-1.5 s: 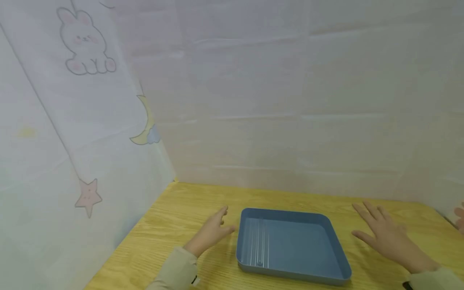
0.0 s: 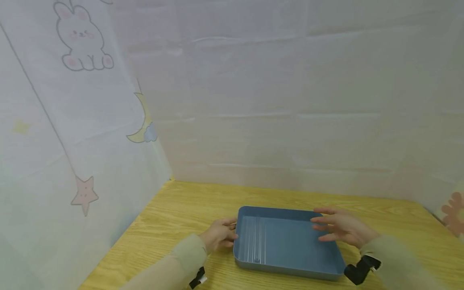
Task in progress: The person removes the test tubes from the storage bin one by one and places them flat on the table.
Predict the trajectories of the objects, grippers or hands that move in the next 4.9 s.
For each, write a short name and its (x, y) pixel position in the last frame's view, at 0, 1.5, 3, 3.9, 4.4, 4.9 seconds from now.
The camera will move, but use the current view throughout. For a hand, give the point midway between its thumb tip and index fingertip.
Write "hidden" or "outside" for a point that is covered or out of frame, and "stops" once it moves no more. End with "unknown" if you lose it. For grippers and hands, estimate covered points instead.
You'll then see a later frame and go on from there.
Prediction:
clear test tube: (263, 242) (263, 242) (263, 242) (261, 241) (269, 238) (281, 233)
right hand: (322, 216) (285, 224) (271, 229) (268, 229) (275, 222) (284, 214)

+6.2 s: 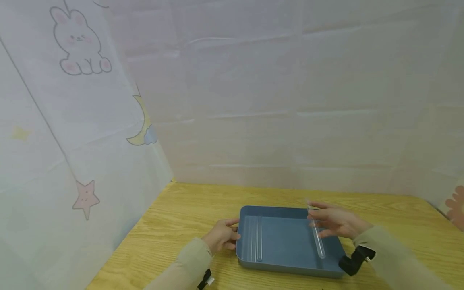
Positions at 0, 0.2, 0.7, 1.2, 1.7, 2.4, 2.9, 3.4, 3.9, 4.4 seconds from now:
clear test tube: (315, 230) (320, 231) (333, 234) (341, 234) (347, 234) (355, 234) (363, 235) (370, 236) (379, 240) (387, 242)
right hand: (315, 209) (320, 208) (331, 212) (339, 211) (345, 212) (353, 213) (362, 219) (366, 218) (373, 222) (381, 230)

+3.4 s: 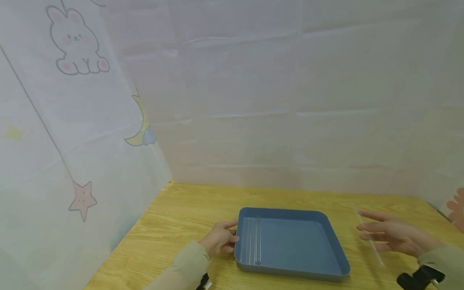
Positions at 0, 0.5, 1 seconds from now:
clear test tube: (370, 238) (380, 242) (388, 244)
right hand: (366, 220) (373, 224) (381, 232)

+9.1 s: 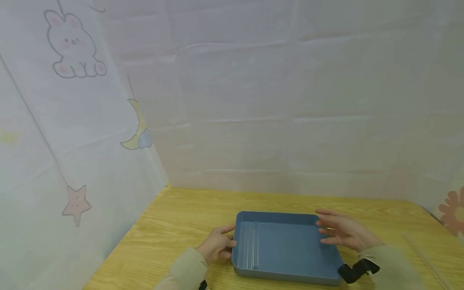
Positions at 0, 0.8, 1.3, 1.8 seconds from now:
right hand: (322, 216) (292, 216) (285, 222) (275, 226)

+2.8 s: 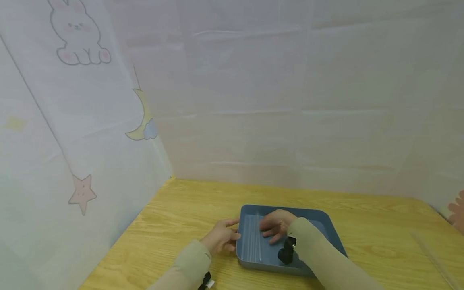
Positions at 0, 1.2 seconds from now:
clear test tube: (259, 238) (271, 231)
right hand: (267, 224) (274, 213)

